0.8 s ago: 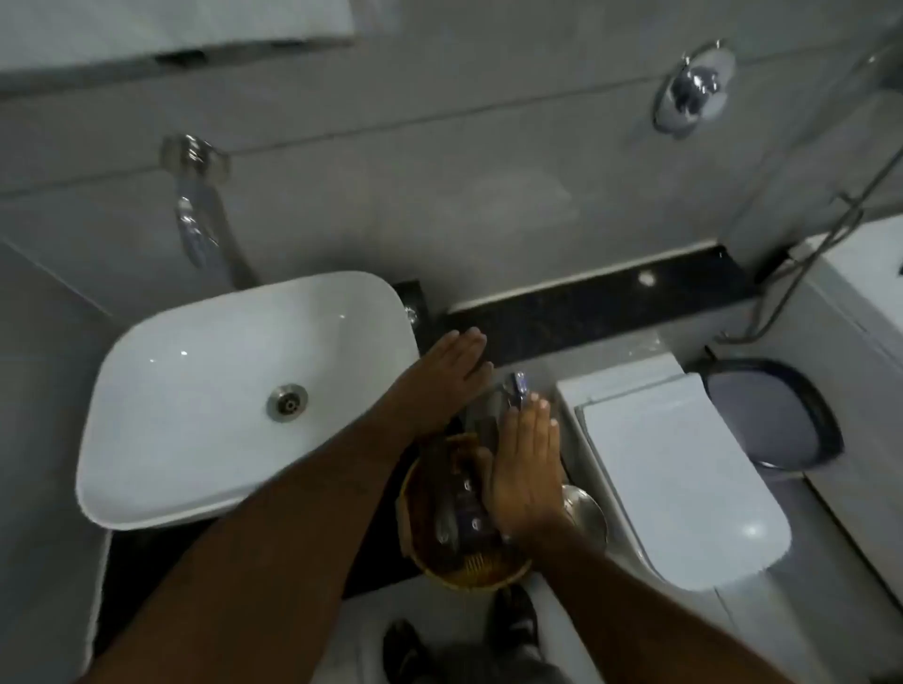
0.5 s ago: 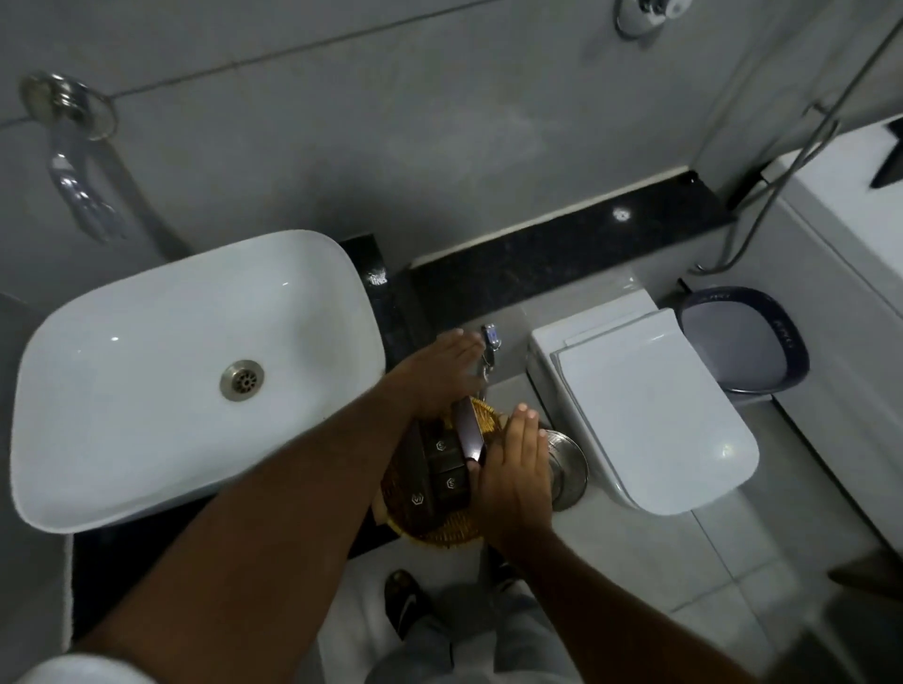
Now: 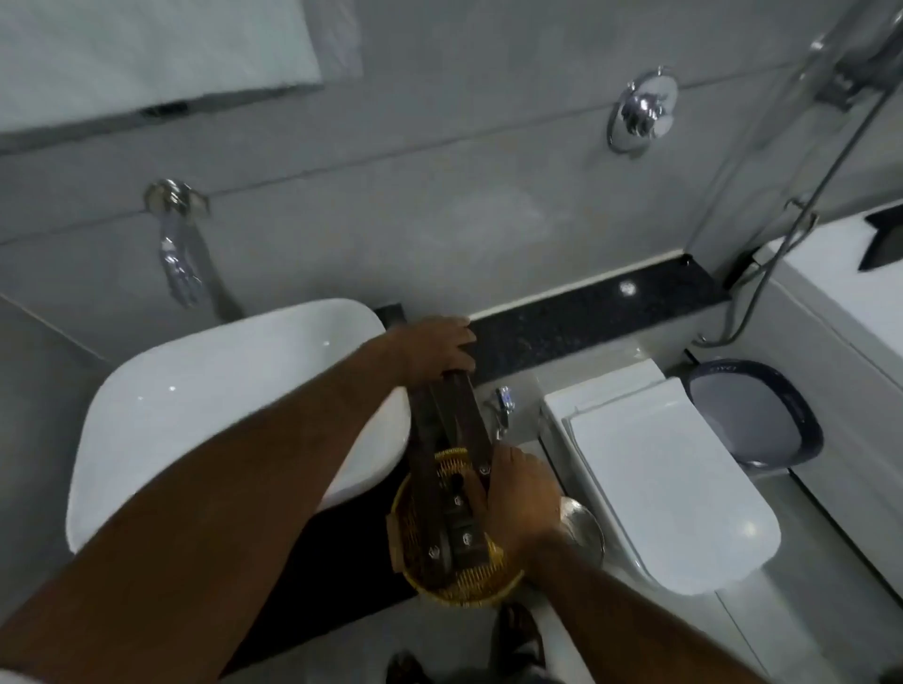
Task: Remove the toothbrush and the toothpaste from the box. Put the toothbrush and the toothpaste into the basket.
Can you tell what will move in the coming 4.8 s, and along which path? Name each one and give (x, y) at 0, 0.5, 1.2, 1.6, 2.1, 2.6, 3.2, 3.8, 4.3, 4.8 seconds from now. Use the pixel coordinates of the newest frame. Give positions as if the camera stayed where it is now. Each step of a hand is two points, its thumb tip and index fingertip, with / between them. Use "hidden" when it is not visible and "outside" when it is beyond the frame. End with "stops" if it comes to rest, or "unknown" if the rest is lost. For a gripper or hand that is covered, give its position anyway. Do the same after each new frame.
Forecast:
long dark brown box: (470, 422) (243, 33) (96, 15) outside outside (507, 139) (610, 468) (606, 494) (602, 523) hidden
white toothbrush: hidden hidden hidden hidden (146, 267) (399, 288) (589, 468) (556, 516) (641, 444) (491, 468)
small toothpaste tube: hidden hidden hidden hidden (129, 265) (381, 326) (600, 477) (564, 536) (607, 457) (457, 463)
left hand: (449, 367)/(467, 363) outside outside (54, 183)/(120, 185) (90, 227)/(172, 224) (381, 320)/(411, 321) (607, 488)/(610, 496) (575, 543)/(571, 547) (621, 474)/(614, 488) (461, 481)/(463, 495)
right hand: (465, 465)/(484, 462) (333, 186)/(362, 176) (285, 145)/(299, 125) outside outside (617, 113)/(594, 104) (628, 525)/(631, 527) (606, 553)/(603, 561) (659, 455)/(666, 414) (477, 510)/(474, 483)

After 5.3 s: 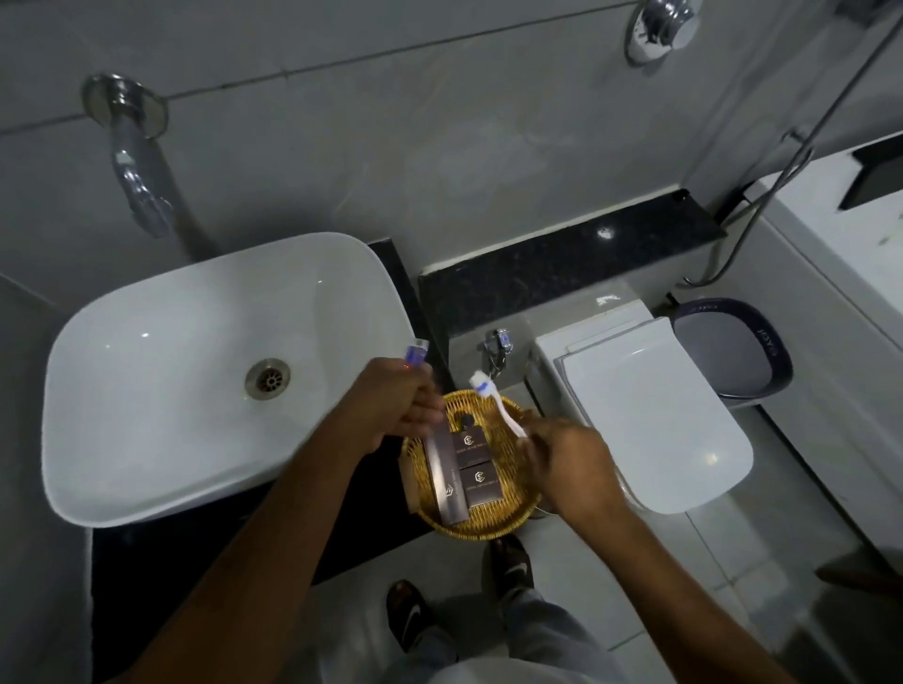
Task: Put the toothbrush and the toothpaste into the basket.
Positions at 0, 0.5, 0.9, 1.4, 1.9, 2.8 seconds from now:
white toothbrush: (505, 413) (489, 423) (489, 420) (494, 438) stops
small toothpaste tube: (416, 355) (429, 445) (423, 450) (473, 445) (524, 432) (515, 451)
left hand: (430, 369)/(437, 394) (434, 457)/(432, 480) (428, 463)/(426, 484) (464, 455)/(459, 438) (481, 466)/(466, 416) (450, 514)/(423, 450)
right hand: (522, 447)/(518, 435) (484, 443)/(492, 442) (484, 437)/(490, 436) (504, 435)/(494, 422) (535, 459)/(540, 450) (505, 503)/(514, 471)

